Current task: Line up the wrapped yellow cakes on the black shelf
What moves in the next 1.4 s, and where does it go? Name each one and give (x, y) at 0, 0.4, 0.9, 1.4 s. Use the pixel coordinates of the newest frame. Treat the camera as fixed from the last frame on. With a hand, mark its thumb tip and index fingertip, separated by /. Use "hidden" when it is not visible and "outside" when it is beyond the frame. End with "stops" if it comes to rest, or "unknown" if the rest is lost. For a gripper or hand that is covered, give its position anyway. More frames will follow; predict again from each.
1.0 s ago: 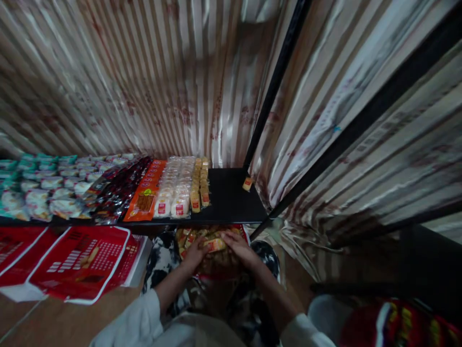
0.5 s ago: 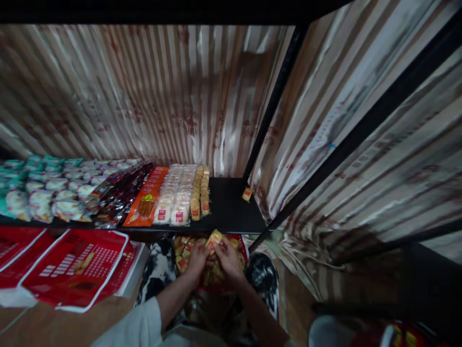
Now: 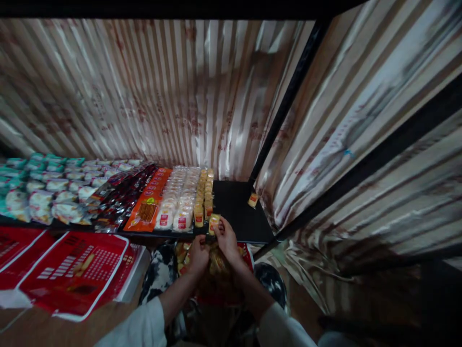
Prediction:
wrapped yellow cake: (214, 225) (210, 218) stops
left hand: (207, 246)/(206, 237) (203, 237)/(205, 228) (198, 234)/(201, 226) (198, 240)/(202, 229)

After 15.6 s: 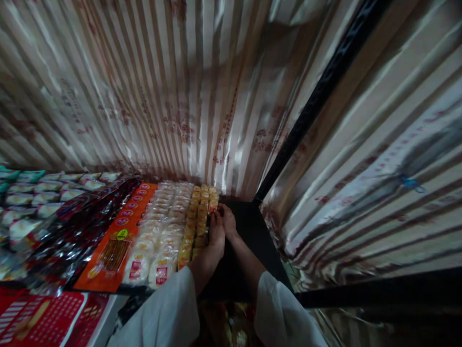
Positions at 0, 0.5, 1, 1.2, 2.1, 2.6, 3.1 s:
wrapped yellow cake: hidden hidden hidden hidden hidden (194, 337) (209, 329)
right hand: (216, 211)/(216, 206) (215, 212)/(218, 202) (227, 245)/(225, 235) (229, 285)/(222, 270) (184, 337)/(179, 320) (202, 331)/(197, 315) (213, 335)/(212, 317)

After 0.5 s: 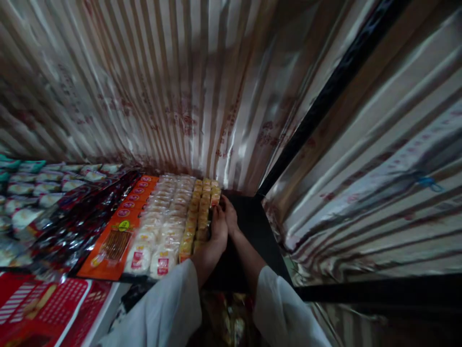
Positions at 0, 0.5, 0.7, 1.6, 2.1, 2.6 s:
wrapped yellow cake: hidden hidden hidden hidden (194, 325) (209, 320)
right hand: (217, 206)/(220, 196) (228, 239)/(226, 230) (230, 279)/(223, 263) (184, 325)/(180, 309) (202, 320)/(197, 305) (213, 326)/(212, 308)

